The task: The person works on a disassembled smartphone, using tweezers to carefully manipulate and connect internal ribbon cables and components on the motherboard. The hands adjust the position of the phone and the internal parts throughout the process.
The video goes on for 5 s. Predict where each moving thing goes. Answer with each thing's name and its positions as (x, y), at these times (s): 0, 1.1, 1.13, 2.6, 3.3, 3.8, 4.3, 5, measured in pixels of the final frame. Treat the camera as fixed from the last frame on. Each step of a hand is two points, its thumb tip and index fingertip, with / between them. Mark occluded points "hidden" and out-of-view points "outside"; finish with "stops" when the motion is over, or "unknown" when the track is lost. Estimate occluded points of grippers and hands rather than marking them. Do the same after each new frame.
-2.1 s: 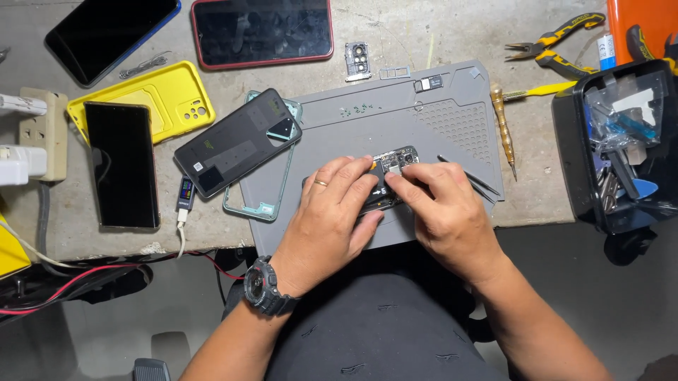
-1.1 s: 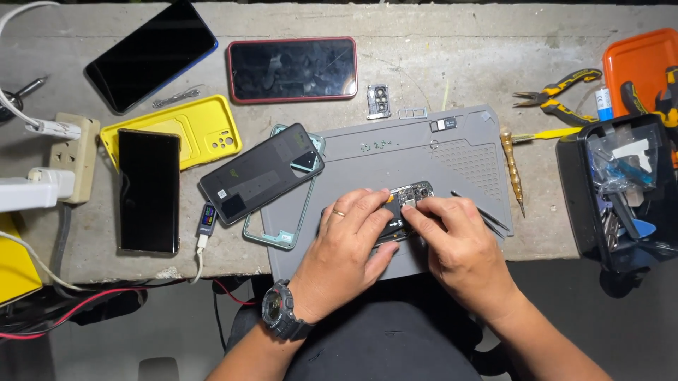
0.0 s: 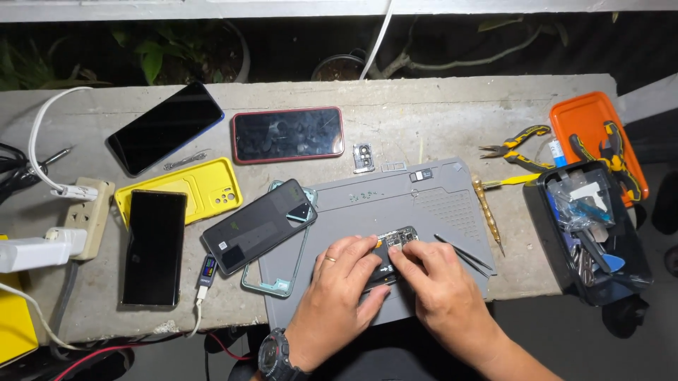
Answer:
right hand: (414, 269)/(395, 249) (419, 272)/(398, 252) (420, 273)/(399, 252) (421, 285)/(407, 282) (419, 278)/(402, 272) (427, 277)/(413, 268) (419, 275)/(405, 264) (427, 274)/(398, 262)

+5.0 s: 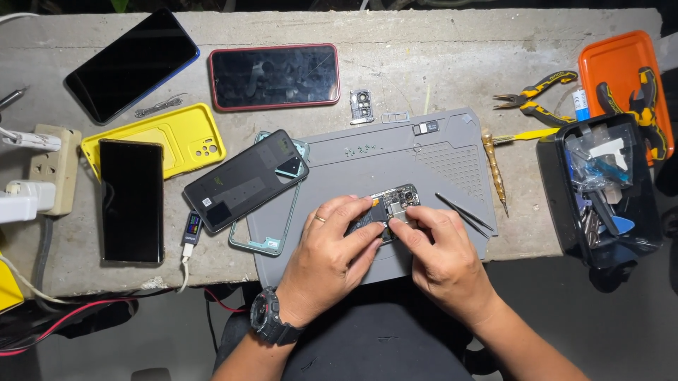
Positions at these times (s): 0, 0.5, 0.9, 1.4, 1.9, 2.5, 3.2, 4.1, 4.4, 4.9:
disassembled smartphone with exposed motherboard: (374, 218) (374, 217) (374, 220) (377, 220) (382, 226) (382, 230) stops
left hand: (377, 237)/(381, 226) (378, 237)/(382, 228) (382, 245)/(382, 214) (381, 249)/(387, 199) (379, 252)/(388, 200) (390, 238)/(382, 215) (389, 239)/(383, 218) (390, 243)/(385, 222) stops
right hand: (425, 235)/(395, 222) (422, 229)/(392, 226) (430, 216)/(418, 205) (408, 225)/(428, 184) (405, 231)/(433, 172) (406, 239)/(427, 177) (408, 240)/(419, 175) (408, 245)/(414, 179) (407, 246)/(414, 182) (405, 244)/(411, 184)

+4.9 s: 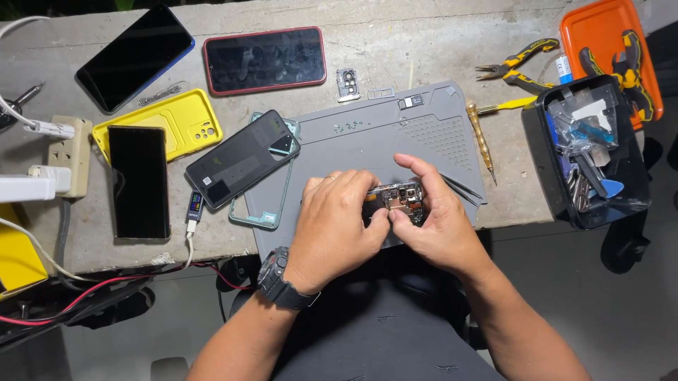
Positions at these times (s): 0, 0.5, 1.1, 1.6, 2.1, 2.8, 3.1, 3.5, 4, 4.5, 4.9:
disassembled smartphone with exposed motherboard: (376, 204) (375, 206) (367, 197) (367, 196) (367, 195) (366, 197) (366, 196) (366, 198) (364, 198) (363, 199) (359, 201)
left hand: (381, 213)/(375, 196) (385, 207)/(377, 195) (378, 191)/(372, 178) (378, 188)/(371, 173) (379, 188)/(372, 174) (381, 189)/(374, 174) (381, 189)/(373, 175) (380, 192)/(371, 174) (382, 193)/(372, 173) (382, 192)/(374, 170) (492, 277)/(465, 292)
right hand: (396, 215)/(399, 156) (400, 216)/(404, 159) (416, 206)/(413, 160) (408, 207)/(417, 162) (406, 206)/(412, 167) (396, 205)/(409, 168) (397, 203)/(410, 168) (398, 204)/(411, 174) (396, 204)/(409, 171) (395, 203)/(407, 170) (419, 190)/(417, 173)

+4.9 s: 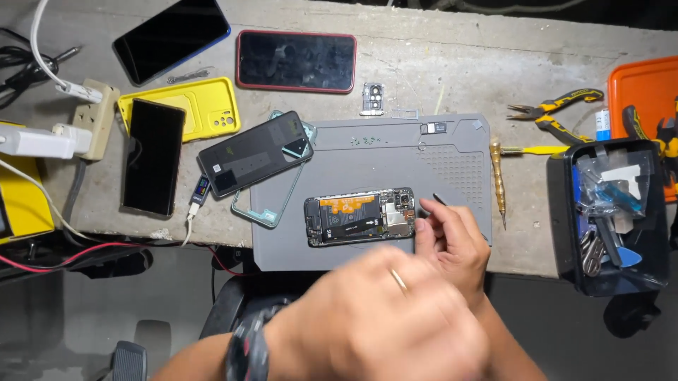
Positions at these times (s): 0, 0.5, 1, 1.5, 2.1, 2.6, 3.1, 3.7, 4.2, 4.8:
left hand: (468, 343)/(439, 347) (432, 294)/(475, 310) (373, 242)/(372, 219) (389, 247)/(387, 208) (387, 243)/(387, 209) stops
right hand: (422, 220)/(423, 203) (422, 221)/(422, 207) (424, 218)/(419, 207) (411, 205)/(399, 194) (418, 204)/(399, 191) (418, 207)/(398, 193) (420, 208)/(398, 194) (447, 229)/(424, 209) (439, 238)/(414, 213) (430, 229)/(409, 207)

